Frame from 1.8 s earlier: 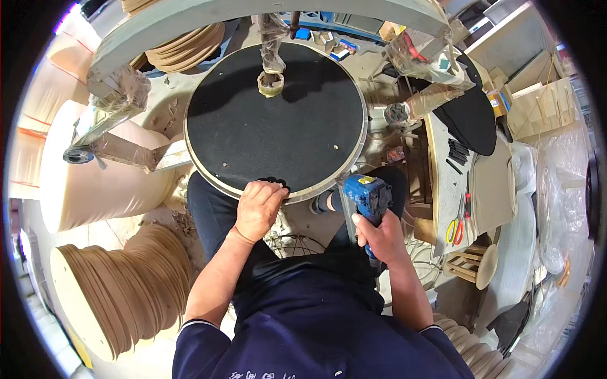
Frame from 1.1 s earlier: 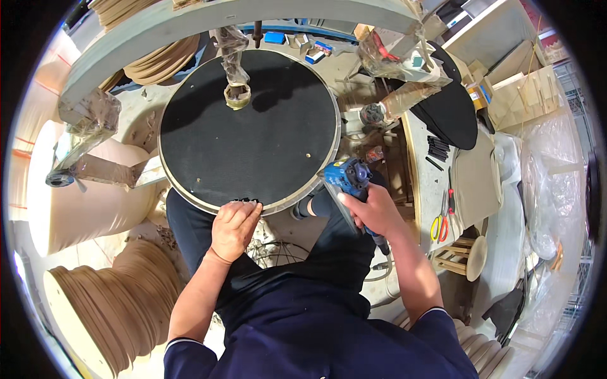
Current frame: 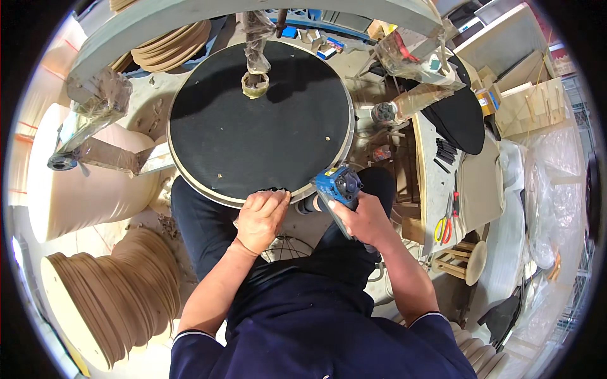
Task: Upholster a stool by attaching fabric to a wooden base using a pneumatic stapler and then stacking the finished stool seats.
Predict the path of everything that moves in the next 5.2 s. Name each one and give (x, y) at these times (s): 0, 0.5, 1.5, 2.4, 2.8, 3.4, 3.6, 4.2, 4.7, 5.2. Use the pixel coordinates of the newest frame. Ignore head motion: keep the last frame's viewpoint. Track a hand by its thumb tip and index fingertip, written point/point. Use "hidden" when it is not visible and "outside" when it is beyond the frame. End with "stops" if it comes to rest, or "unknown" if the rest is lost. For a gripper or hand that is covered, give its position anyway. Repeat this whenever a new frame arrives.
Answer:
blue pneumatic stapler: (340, 191) (337, 193) (342, 191) (345, 186) (342, 194) (356, 199) (353, 201) (350, 204) (351, 203) (362, 182)
left hand: (284, 209)/(289, 194) (296, 211)/(303, 189) (285, 216)/(294, 199) (259, 213)/(258, 196) (272, 210)/(271, 199) (263, 206)/(265, 191) (257, 208)/(261, 193) (251, 206)/(256, 194) (254, 212)/(259, 199) (250, 218)/(258, 202)
right hand: (331, 205)/(335, 205) (329, 205)/(335, 203) (332, 206)/(338, 205) (338, 200)/(344, 202) (333, 208)/(339, 216) (344, 213)/(345, 215) (342, 216)/(342, 217) (340, 221)/(340, 221) (341, 219)/(341, 217) (351, 196)/(357, 204)

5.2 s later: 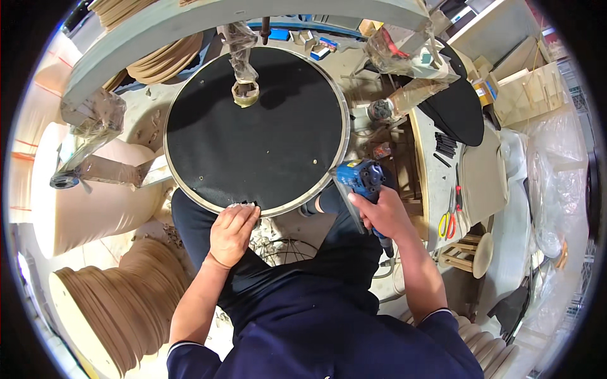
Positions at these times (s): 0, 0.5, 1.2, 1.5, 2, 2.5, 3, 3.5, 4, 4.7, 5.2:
blue pneumatic stapler: (360, 183) (346, 189) (332, 201) (330, 204) (338, 196) (346, 191) (343, 195) (357, 197) (351, 209) (366, 187) (355, 181)
left hand: (252, 225)/(258, 209) (260, 224)/(266, 208) (283, 223)/(288, 203) (293, 224)/(297, 200) (302, 223)/(311, 208) (269, 220)/(272, 207) (281, 223)/(288, 206) (280, 220)/(288, 203) (259, 214)/(266, 201) (270, 222)/(276, 205) (271, 222)/(278, 206)
right hand: (351, 197)/(357, 205) (338, 204)/(343, 204) (324, 218)/(331, 214) (322, 221)/(330, 215) (330, 211)/(338, 213) (338, 205)/(345, 213) (334, 210)/(340, 210) (346, 211)/(351, 217) (341, 224)/(344, 228) (354, 200)/(359, 207) (348, 195)/(356, 203)

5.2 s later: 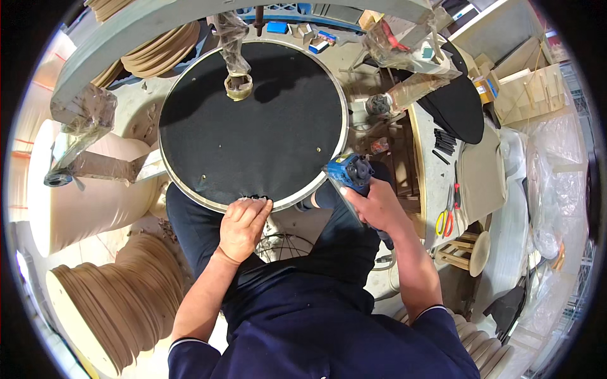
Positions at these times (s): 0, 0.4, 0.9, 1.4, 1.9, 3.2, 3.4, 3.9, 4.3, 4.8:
blue pneumatic stapler: (351, 178) (342, 188) (330, 196) (337, 192) (337, 192) (355, 201) (350, 202) (346, 202) (356, 186) (346, 184)
left hand: (264, 219)/(271, 202) (272, 218)/(280, 200) (286, 218)/(292, 195) (275, 219)/(284, 198) (254, 217)/(258, 204) (255, 206)/(257, 190) (255, 204)/(260, 190) (259, 211)/(264, 198) (256, 220)/(262, 202) (261, 219)/(269, 202)
right hand: (343, 192)/(351, 200) (331, 203)/(340, 207) (321, 214)/(329, 210) (327, 207)/(333, 207) (326, 207)/(334, 209) (343, 213)/(346, 217) (339, 217)/(341, 220) (335, 216)/(339, 224) (346, 198)/(352, 208) (337, 199)/(346, 207)

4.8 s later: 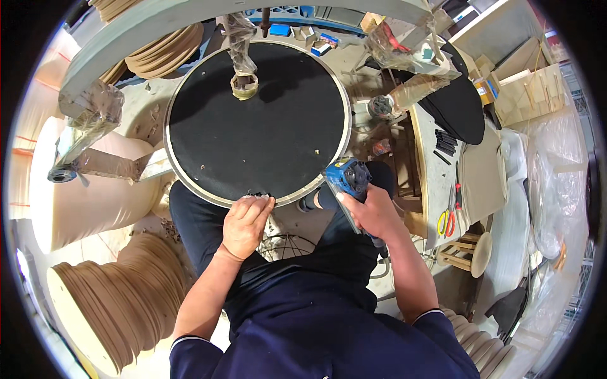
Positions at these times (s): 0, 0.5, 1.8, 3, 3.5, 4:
blue pneumatic stapler: (349, 182) (334, 193) (339, 190) (337, 195) (407, 187) (440, 194)
left hand: (265, 217)/(273, 199) (280, 216)/(286, 194) (267, 218)/(276, 200) (258, 214)/(256, 196) (258, 221)/(262, 199) (265, 218)/(269, 205)
right hand: (340, 196)/(349, 205) (326, 208)/(330, 205) (330, 203)/(338, 211) (329, 208)/(335, 213) (387, 196)/(392, 196) (432, 207)/(442, 198)

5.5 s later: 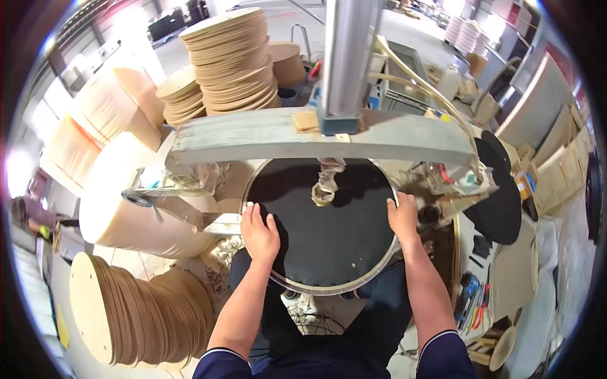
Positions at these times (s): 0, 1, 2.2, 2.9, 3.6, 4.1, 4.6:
round beige stool seat with black underside: (321, 220) (347, 224) (375, 269) (379, 262) (415, 282) (482, 284) (434, 338)
left hand: (269, 216)/(255, 205) (268, 211)/(259, 206) (299, 225)/(304, 229) (296, 215)/(298, 218) (380, 214)/(372, 217) (389, 207)/(386, 214) (420, 215)/(417, 226)
right hand: (389, 201)/(396, 194) (422, 218)/(418, 221) (442, 295)/(431, 291) (440, 276)/(429, 279) (442, 300)/(427, 298) outside/(502, 357) outside/(447, 376)

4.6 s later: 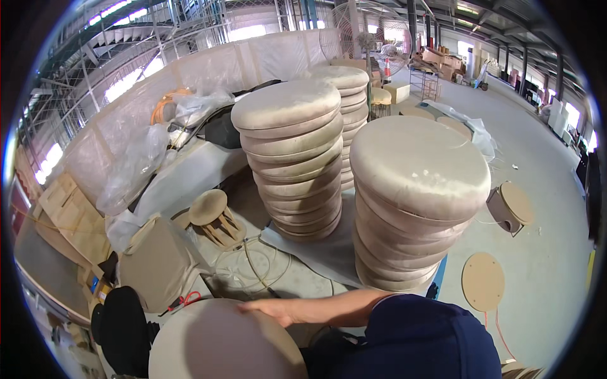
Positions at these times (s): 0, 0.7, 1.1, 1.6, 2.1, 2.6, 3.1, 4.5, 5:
round beige stool seat with black underside: (226, 349) (226, 325) (207, 354) (197, 373) (199, 365) outside outside hidden hidden
left hand: outside outside outside (176, 369)/(183, 351) (168, 355)/(179, 335) (191, 378)/(207, 365) outside unknown
right hand: (236, 306)/(231, 321) (270, 313)/(256, 302) (264, 335)/(242, 316) (232, 350)/(217, 327) (237, 320)/(223, 316) (240, 325)/(228, 319) (227, 328)/(223, 345) unknown

